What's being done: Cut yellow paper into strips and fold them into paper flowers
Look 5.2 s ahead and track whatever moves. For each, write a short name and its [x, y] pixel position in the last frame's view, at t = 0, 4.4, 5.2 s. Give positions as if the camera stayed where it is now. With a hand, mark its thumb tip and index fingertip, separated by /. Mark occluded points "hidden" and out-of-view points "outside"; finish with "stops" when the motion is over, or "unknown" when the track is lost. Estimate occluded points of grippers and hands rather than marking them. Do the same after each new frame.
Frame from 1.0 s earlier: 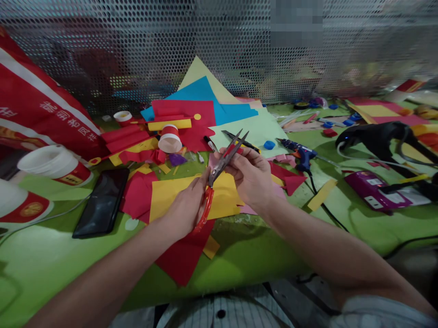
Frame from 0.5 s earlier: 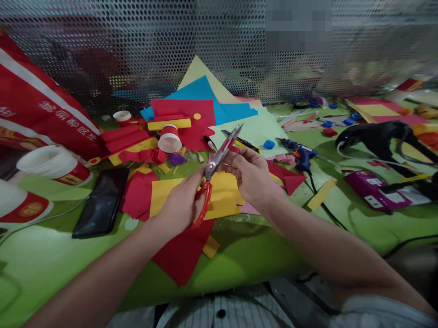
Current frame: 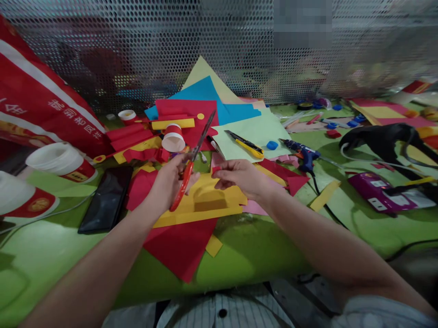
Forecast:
red-handled scissors: [192, 158] hidden [192, 194]
small red paper piece: [216, 170] [230, 150] [217, 163]
right hand: [212, 176]/[216, 176] [234, 148]/[237, 153] [217, 161]/[219, 165]

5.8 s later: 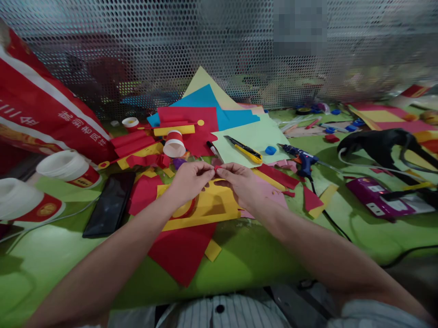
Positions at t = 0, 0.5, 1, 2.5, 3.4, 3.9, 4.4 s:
red-handled scissors: [192, 200] [192, 200] [192, 200] [202, 186] [204, 188] stops
small red paper piece: [216, 169] [215, 172] hidden [225, 165] [223, 170] stops
left hand: [216, 173]/[217, 177] [212, 178]/[212, 182] [205, 196]/[206, 201] [193, 206]/[202, 181] stops
right hand: [215, 169]/[220, 171] [219, 166]/[217, 169] [216, 197]/[216, 200] [228, 163]/[230, 167] [223, 171]/[225, 174] stops

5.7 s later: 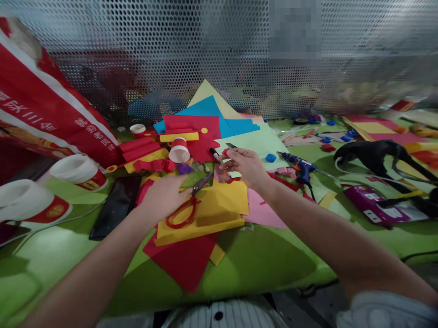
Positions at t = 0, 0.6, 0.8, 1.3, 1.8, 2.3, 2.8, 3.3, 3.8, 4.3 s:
blue hot glue gun: [301, 166] [301, 166] [301, 166] [301, 166] [301, 166] [301, 166] [301, 166] [301, 166] [304, 160] [320, 151]
small red paper piece: [224, 154] [209, 150] [206, 151] hidden hidden hidden hidden hidden hidden hidden
left hand: [192, 188]/[190, 181] [208, 152]/[209, 155] [204, 150]/[204, 154] [203, 157]/[202, 160] [209, 169]/[210, 172] [206, 164]/[209, 160] [229, 174]/[228, 183] [227, 171]/[224, 176] [220, 168]/[220, 172] [219, 167]/[219, 171]
right hand: [223, 151]/[225, 157] [205, 150]/[208, 160] [204, 148]/[209, 155] [209, 136]/[213, 137] [204, 132]/[208, 130] [213, 133]/[217, 134] [238, 180]/[234, 184] [265, 158]/[263, 157] [297, 169]/[306, 167] [307, 157]/[311, 162]

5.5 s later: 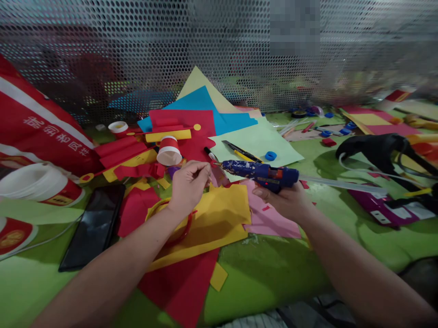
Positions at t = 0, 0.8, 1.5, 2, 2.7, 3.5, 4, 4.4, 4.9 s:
blue hot glue gun: [264, 172] [265, 172] [315, 135] [294, 160] stops
small red paper piece: [210, 167] [212, 166] [211, 161] [212, 166] [231, 184] [213, 127] [197, 129] stops
left hand: [208, 169]/[214, 177] [209, 168]/[214, 177] [205, 165]/[210, 171] [208, 171]/[213, 170] [220, 191]/[228, 187] [216, 186]/[221, 181] [216, 189]/[220, 185] stops
right hand: [250, 190]/[252, 188] [251, 188]/[258, 191] [304, 138]/[296, 153] unknown

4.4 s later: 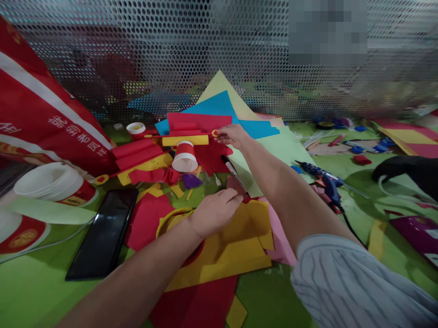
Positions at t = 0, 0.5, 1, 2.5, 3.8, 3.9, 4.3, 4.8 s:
small red paper piece: [215, 133] [215, 134] [216, 135] [221, 132] [221, 133] [221, 133] [219, 134] [225, 134]
small red paper piece: [246, 199] [246, 199] [246, 199] [246, 198] [247, 199] [247, 199] [246, 198] [244, 184]
small yellow paper circle: [215, 133] [215, 134] [215, 135] [221, 132] [220, 132] [221, 133] [219, 134] [225, 134]
left hand: [236, 204]/[240, 199] [236, 204]/[240, 201] [237, 204]/[239, 201] [237, 205]/[239, 202] [237, 205]/[239, 203] [238, 206]/[240, 203] [238, 202]/[242, 201] [237, 186]/[244, 177]
right hand: [216, 133]/[219, 130] [217, 135]/[217, 130] [216, 135]/[217, 132] [224, 131]/[221, 130] [217, 128]/[219, 132] [220, 124]/[220, 131] [218, 127]/[220, 130] [243, 170]/[244, 174]

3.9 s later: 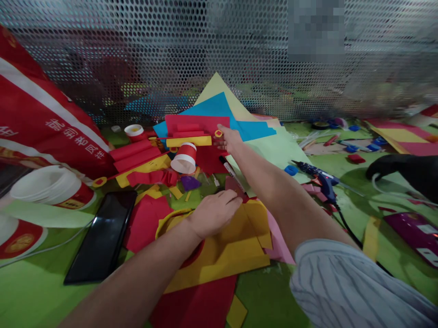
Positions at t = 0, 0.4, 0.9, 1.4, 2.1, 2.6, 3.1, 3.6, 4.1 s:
blue hot glue gun: [321, 177] [321, 177] [321, 177] [321, 177] [321, 177] [321, 177] [321, 177] [323, 175] [339, 169]
small red paper piece: [245, 199] [244, 198] [241, 184] [247, 195] [255, 213] [252, 202] [251, 200] [244, 190] [240, 184]
left hand: [236, 206]/[238, 203] [236, 202]/[241, 201] [235, 187]/[242, 177] [253, 207]/[260, 200] [248, 216]/[267, 212] [248, 203]/[248, 205] [250, 202]/[247, 202] [244, 194]/[244, 198] [241, 188]/[239, 188]
right hand: [218, 125]/[217, 132] [216, 128]/[217, 131] [241, 170]/[242, 175] [249, 208]/[245, 198] [248, 215]/[249, 206] [252, 202]/[252, 197] [251, 209]/[251, 203] [321, 176]/[331, 184] [325, 174]/[336, 178]

